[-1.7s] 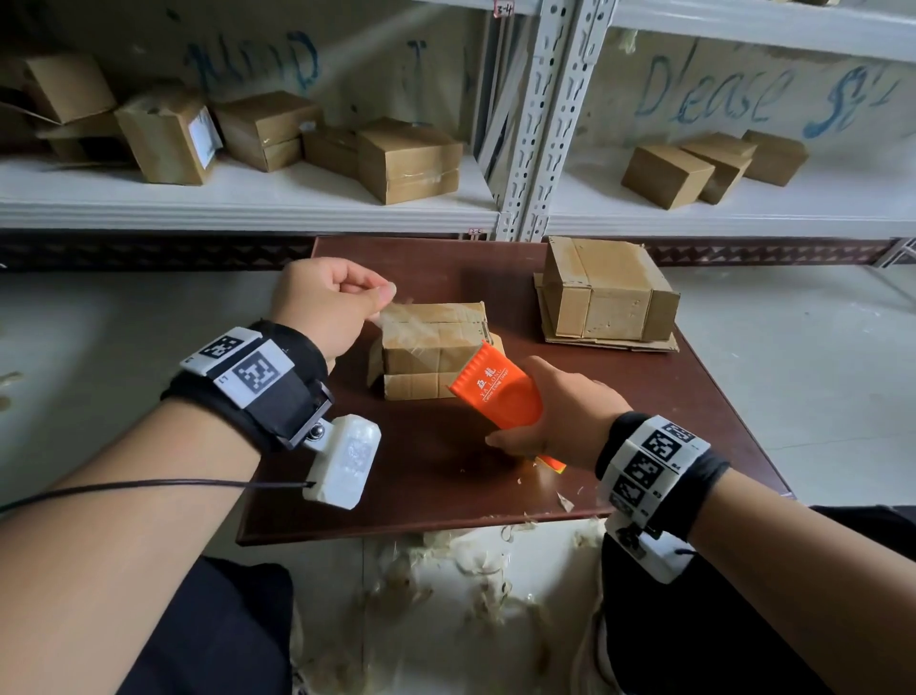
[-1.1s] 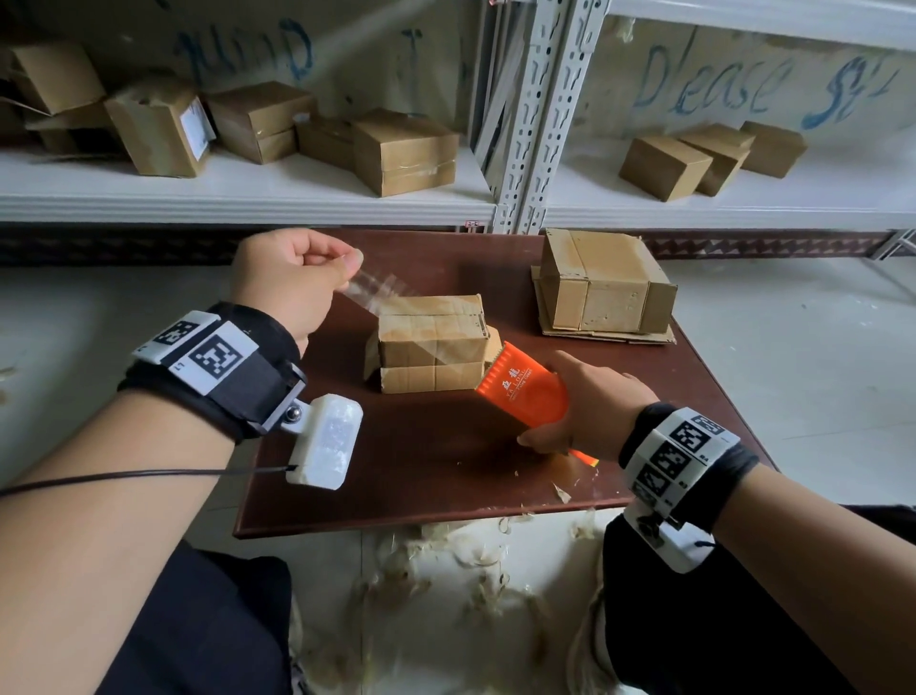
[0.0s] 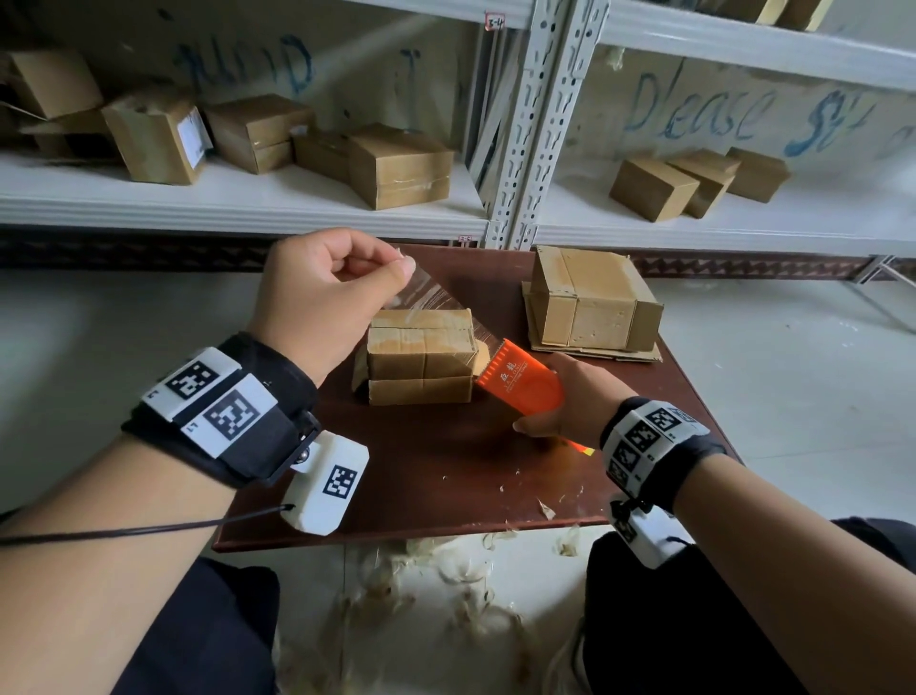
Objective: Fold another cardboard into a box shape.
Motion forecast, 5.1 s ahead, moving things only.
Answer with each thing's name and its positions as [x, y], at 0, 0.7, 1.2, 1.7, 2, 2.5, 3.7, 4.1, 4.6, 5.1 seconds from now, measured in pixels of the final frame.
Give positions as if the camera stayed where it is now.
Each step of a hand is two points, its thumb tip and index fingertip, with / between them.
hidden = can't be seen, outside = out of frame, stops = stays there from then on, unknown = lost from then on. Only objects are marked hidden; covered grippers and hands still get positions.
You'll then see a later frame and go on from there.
orange tape dispenser with yellowish roll: [527, 385] [526, 389] [525, 388] [526, 384] [529, 386] [534, 388] [547, 412] [543, 392] [548, 392] [539, 372]
strip of clear tape: [441, 307] [439, 309] [439, 309] [441, 308] [437, 308] [439, 316] [427, 363] [433, 328] [443, 323] [496, 339]
left hand: [409, 262]/[404, 263] [400, 261]/[394, 261] [400, 262]/[397, 261] [403, 262]/[399, 262] [390, 256]/[387, 259] [388, 267]/[375, 274] [372, 339]/[360, 323] [373, 290]/[369, 296] [379, 279]/[378, 284] [481, 325]/[479, 333]
right hand: [514, 426]/[536, 372] [511, 430]/[538, 375] [509, 427]/[538, 372] [505, 423]/[541, 368] [505, 427]/[541, 369] [504, 423]/[546, 372] [521, 425]/[559, 397] [538, 386]/[557, 387] [546, 388]/[563, 388] [538, 366]/[566, 388]

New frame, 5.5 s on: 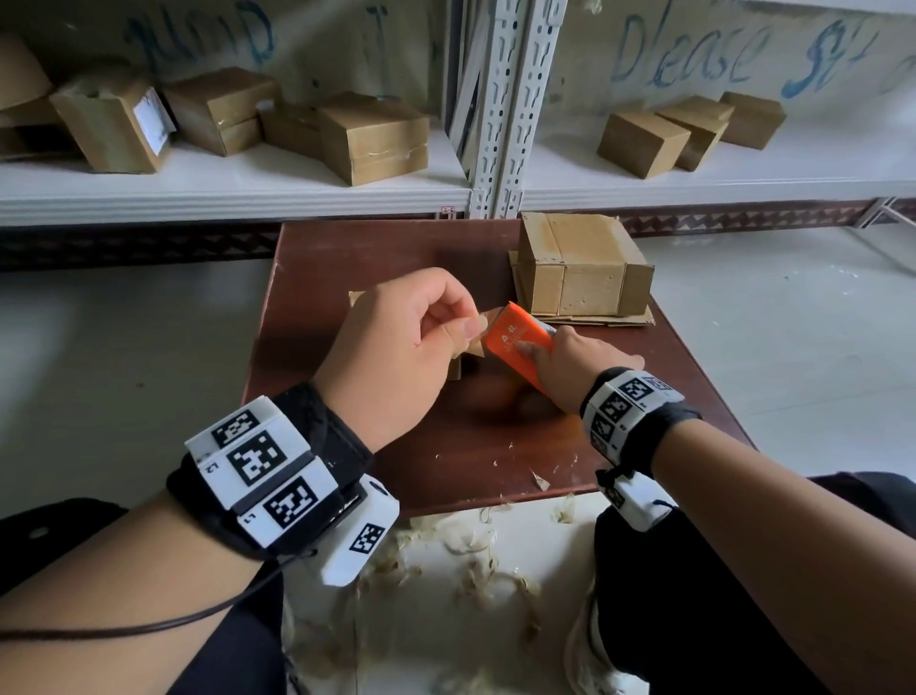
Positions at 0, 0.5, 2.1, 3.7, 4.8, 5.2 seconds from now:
small cardboard box: [454, 358] [454, 358] [454, 358] [403, 332] [391, 205] [414, 191]
orange tape dispenser with yellowish roll: [525, 344] [559, 380] [629, 356] stops
strip of clear tape: [488, 320] [408, 345] [388, 279] [410, 329] hidden hidden
left hand: [472, 318]/[470, 328] [431, 295]/[430, 300] [312, 269]/[310, 275] [358, 323]/[342, 341] [337, 206]/[350, 270] [393, 224]/[357, 238]
right hand: [526, 337]/[559, 356] [532, 345]/[570, 321] [454, 267]/[458, 281] [456, 321]/[458, 320] [476, 224]/[465, 249] [448, 221]/[508, 221]

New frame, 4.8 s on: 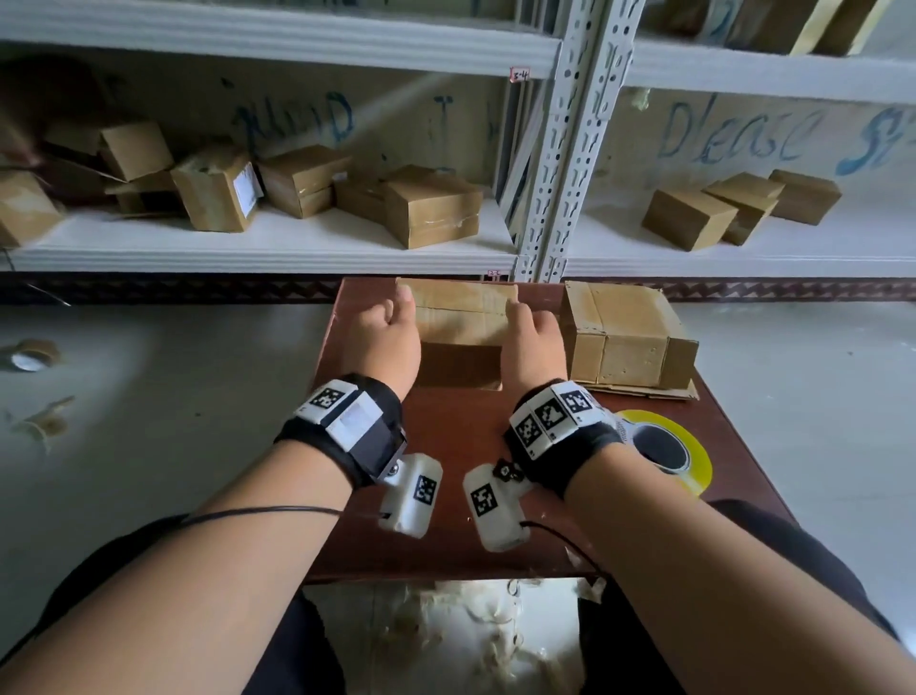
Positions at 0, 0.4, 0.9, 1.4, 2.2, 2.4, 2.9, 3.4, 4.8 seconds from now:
small cardboard box: [458, 327] [483, 332] [475, 313] [489, 301] [468, 308] [469, 314] [470, 304] [468, 294] [477, 281]
left hand: [399, 281]/[404, 338] [448, 305]/[413, 310] [478, 277]/[420, 285] [408, 256]/[407, 315] [405, 264]/[398, 318] [458, 288]/[424, 302] [446, 263]/[427, 291] [466, 279]/[411, 282] [426, 244]/[419, 280]
right hand: [522, 301]/[509, 322] [497, 306]/[552, 302] [528, 283]/[533, 295] [527, 264]/[558, 276] [527, 284]/[520, 314] [481, 304]/[520, 328] [525, 275]/[515, 263] [500, 280]/[521, 278] [458, 293]/[517, 311]

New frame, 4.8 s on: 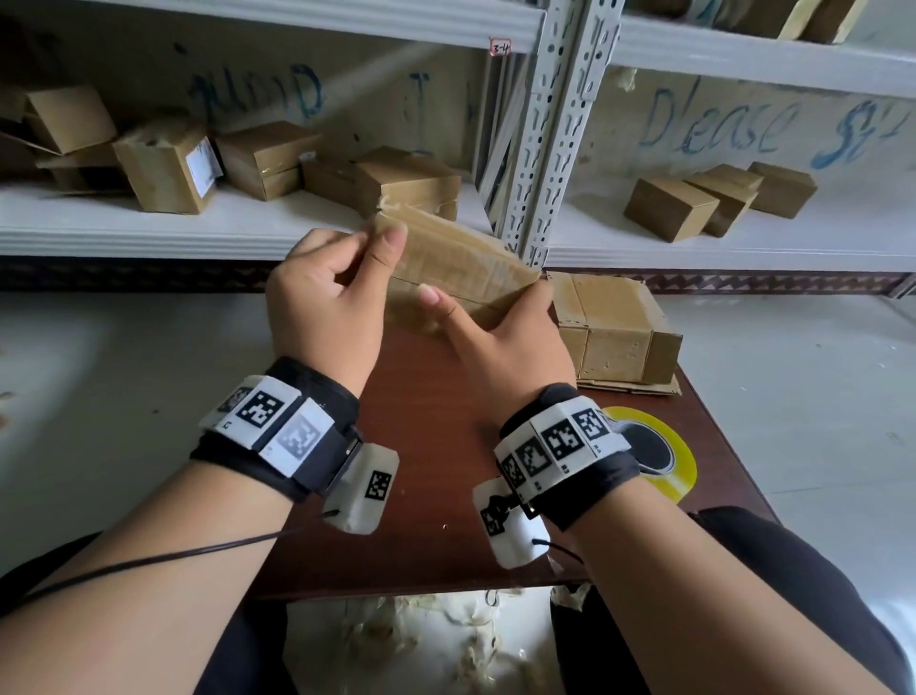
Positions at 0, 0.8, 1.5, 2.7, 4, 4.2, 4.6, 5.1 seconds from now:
small cardboard box: [451, 269] [414, 278] [444, 285] [445, 332] [443, 406] [443, 406] [444, 405] [439, 345]
left hand: [393, 225]/[387, 267] [363, 242]/[363, 235] [443, 288]/[389, 237] [424, 282]/[401, 323] [361, 300]/[357, 309] [368, 303]/[364, 312] [421, 360]/[391, 376] [411, 321]/[374, 327]
right hand: [431, 283]/[497, 303] [456, 291]/[483, 348] [453, 282]/[491, 341] [513, 275]/[498, 316] [524, 306]/[538, 287] [528, 309]/[535, 294] [475, 358]/[499, 349] [461, 345]/[470, 358]

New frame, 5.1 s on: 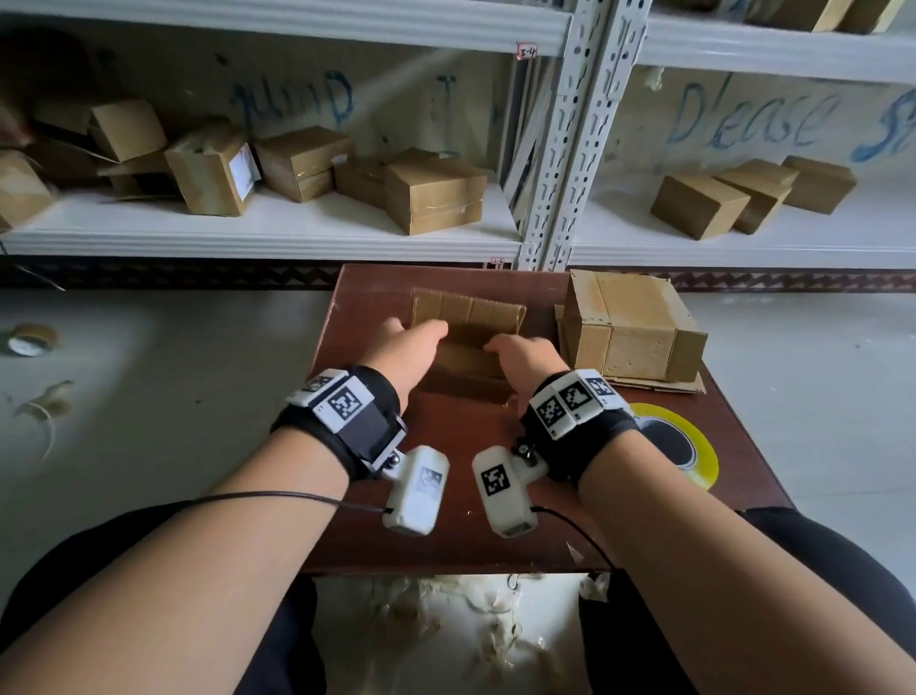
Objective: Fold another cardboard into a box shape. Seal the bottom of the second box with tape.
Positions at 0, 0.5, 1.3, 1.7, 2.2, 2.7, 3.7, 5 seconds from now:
small cardboard box: [467, 341] [458, 307] [507, 305] [438, 272] [386, 291] [392, 298] [401, 286] [401, 286]
flattened cardboard carton: [631, 325] [631, 325] [631, 325] [631, 325] [631, 325] [631, 325] [618, 324] [452, 301]
left hand: [440, 318]/[405, 324] [395, 279]/[388, 296] [448, 267]/[447, 278] [385, 263]/[381, 268] [350, 284]/[356, 295] [343, 259]/[349, 266] [540, 294]/[547, 307] [444, 307]/[409, 298]
right hand: [487, 342]/[495, 354] [520, 327]/[533, 335] [560, 313]/[564, 323] [505, 262]/[487, 274] [431, 273]/[421, 279] [476, 256]/[466, 272] [652, 258]/[637, 274] [464, 401]/[475, 302]

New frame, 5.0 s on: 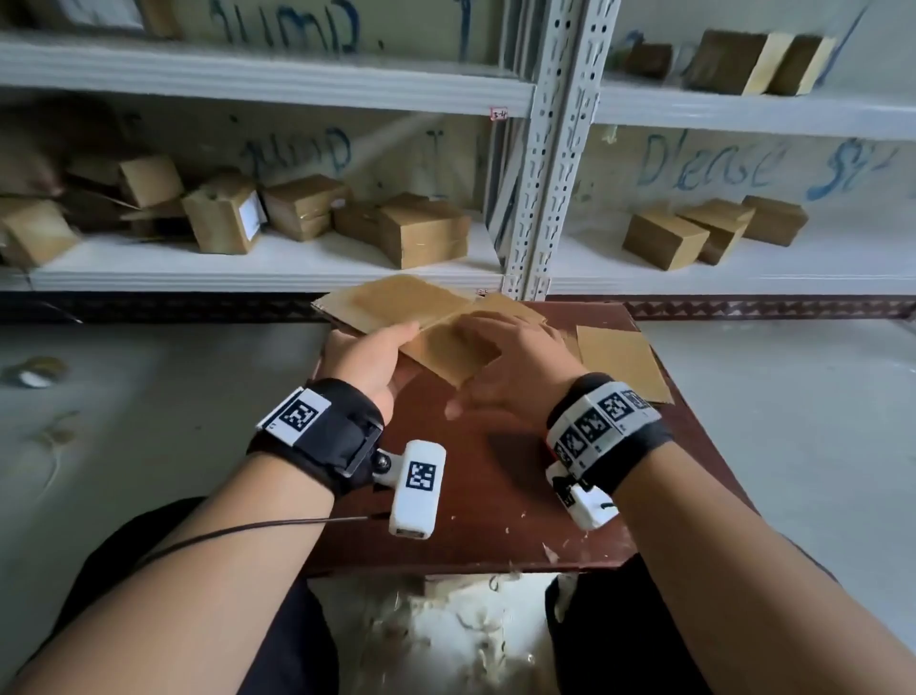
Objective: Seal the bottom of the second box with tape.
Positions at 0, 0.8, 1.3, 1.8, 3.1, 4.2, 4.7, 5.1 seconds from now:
flattened cardboard carton: [437, 324] [456, 333] [465, 345] [476, 311] [460, 320] [448, 322] stops
left hand: [426, 325]/[397, 320] [352, 315]/[354, 311] [355, 315]/[357, 324] [438, 335]/[385, 267] [427, 328]/[396, 302] [413, 330]/[379, 317] [416, 329]/[389, 311] [423, 350]/[382, 319]
right hand: [443, 404]/[453, 321] [493, 350]/[486, 324] [493, 359]/[501, 347] [503, 325]/[523, 299] [497, 339]/[525, 331] [479, 339]/[488, 319] [474, 341]/[488, 323] [472, 352]/[485, 327]

